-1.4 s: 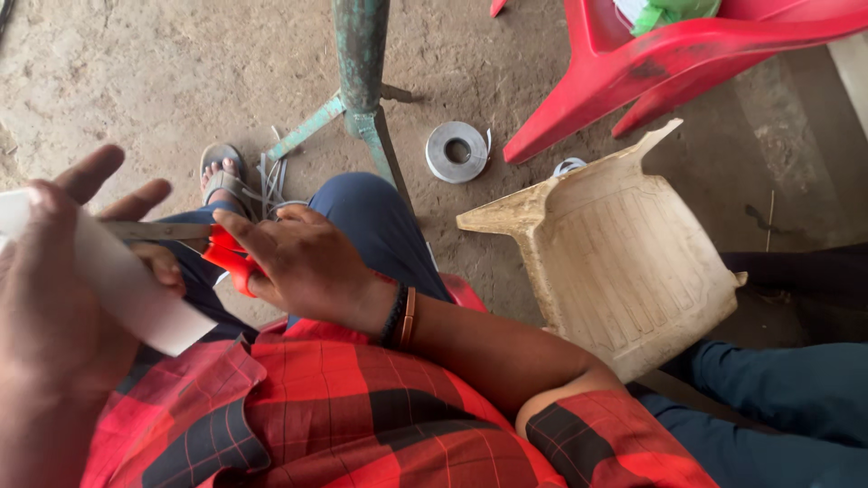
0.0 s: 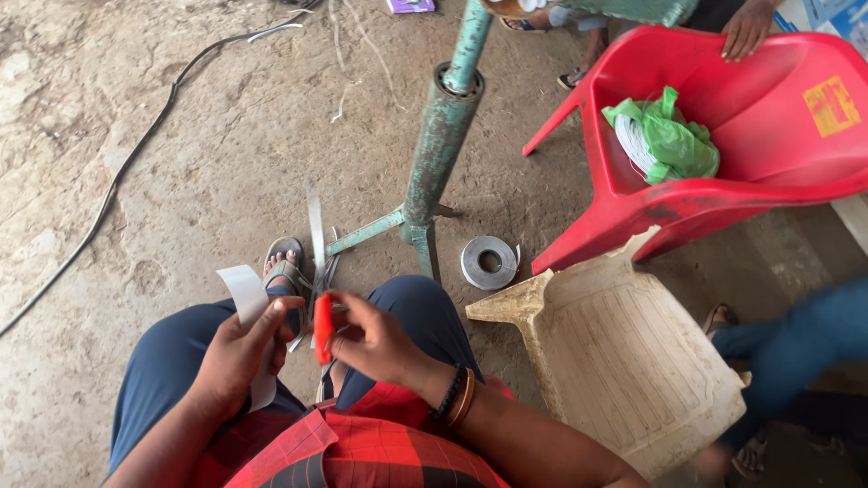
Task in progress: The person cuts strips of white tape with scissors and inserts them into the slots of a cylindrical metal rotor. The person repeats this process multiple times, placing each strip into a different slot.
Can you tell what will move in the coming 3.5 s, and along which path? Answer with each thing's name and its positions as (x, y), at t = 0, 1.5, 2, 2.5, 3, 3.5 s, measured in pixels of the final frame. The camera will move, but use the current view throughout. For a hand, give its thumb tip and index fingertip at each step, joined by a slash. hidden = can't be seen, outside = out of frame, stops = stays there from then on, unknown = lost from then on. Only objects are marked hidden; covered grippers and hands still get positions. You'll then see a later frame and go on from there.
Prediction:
white tape strip: (254, 332) (228, 336) (226, 331) (228, 336) (172, 383) (166, 379)
orange-handled scissors: (321, 296) (515, 289) (541, 314) (611, 396) (597, 371) hidden
beige plastic stool: (627, 363) (630, 365) (652, 388) outside outside outside
left hand: (277, 308)/(299, 309) (258, 312)/(271, 315) (254, 315)/(267, 318) (255, 316)/(268, 319) (210, 309)/(218, 324) (207, 305)/(209, 319)
right hand: (325, 341)/(322, 294) (503, 291)/(508, 286) (528, 333)/(534, 320) (600, 403)/(605, 404) (596, 371)/(600, 369) (593, 384)/(603, 380)

